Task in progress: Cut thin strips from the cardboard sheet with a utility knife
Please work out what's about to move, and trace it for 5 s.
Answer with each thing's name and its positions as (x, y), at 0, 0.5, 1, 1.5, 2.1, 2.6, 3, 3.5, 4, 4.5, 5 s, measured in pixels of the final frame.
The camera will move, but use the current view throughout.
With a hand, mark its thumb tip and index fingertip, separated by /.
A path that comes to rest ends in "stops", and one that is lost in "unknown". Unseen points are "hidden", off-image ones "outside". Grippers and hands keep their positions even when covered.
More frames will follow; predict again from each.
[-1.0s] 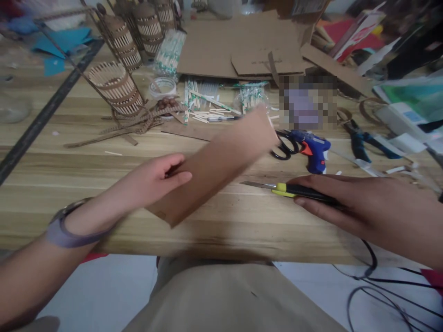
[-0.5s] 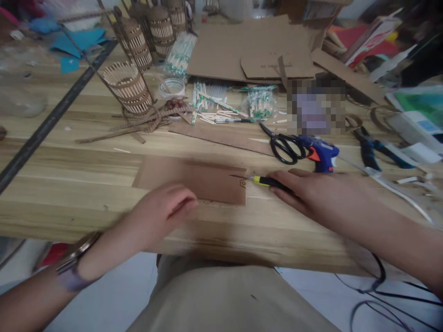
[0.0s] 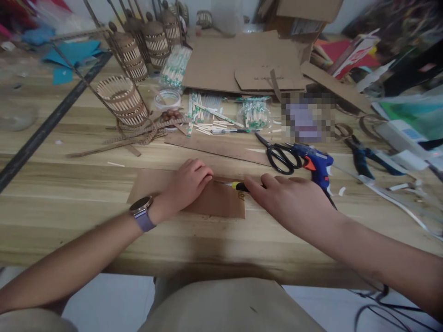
rectangular brown cardboard piece: (188, 193) (189, 194) (188, 193) (190, 194) (191, 195) (191, 195) (205, 203) (219, 208) (240, 231) (264, 238) (232, 132)
black and yellow utility knife: (258, 189) (259, 190) (306, 194) (283, 182) (295, 190) stops
thin cardboard strip: hidden hidden hidden hidden hidden hidden hidden (234, 180) (258, 164) (290, 143) (368, 170)
left hand: (210, 175)/(211, 177) (212, 176)/(209, 181) (211, 176)/(208, 181) (206, 178)/(210, 181) (160, 169)/(160, 172) (151, 167)/(156, 173) (154, 176)/(158, 181) (175, 181)/(179, 185) (192, 189)/(195, 192) (197, 182)/(189, 192) (189, 133)/(182, 119)
right hand: (273, 192)/(254, 186) (281, 199)/(254, 187) (338, 206)/(300, 192) (261, 187)/(263, 169) (233, 182)/(235, 189) (236, 183)/(237, 191) (246, 176)/(250, 183) (224, 180)/(226, 178) (198, 180)/(195, 180) (224, 135)/(222, 139) (394, 16)/(390, 36)

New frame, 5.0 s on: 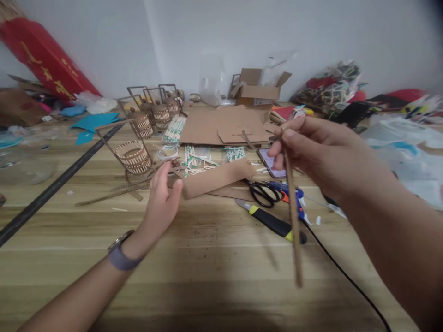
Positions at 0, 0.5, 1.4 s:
thin cardboard strip: (293, 205) (219, 213) (210, 196)
left hand: (185, 181)/(180, 169) (228, 233)/(227, 240) (226, 218)/(223, 212)
right hand: (275, 133)/(277, 140) (239, 171)/(237, 172) (225, 233)/(221, 237)

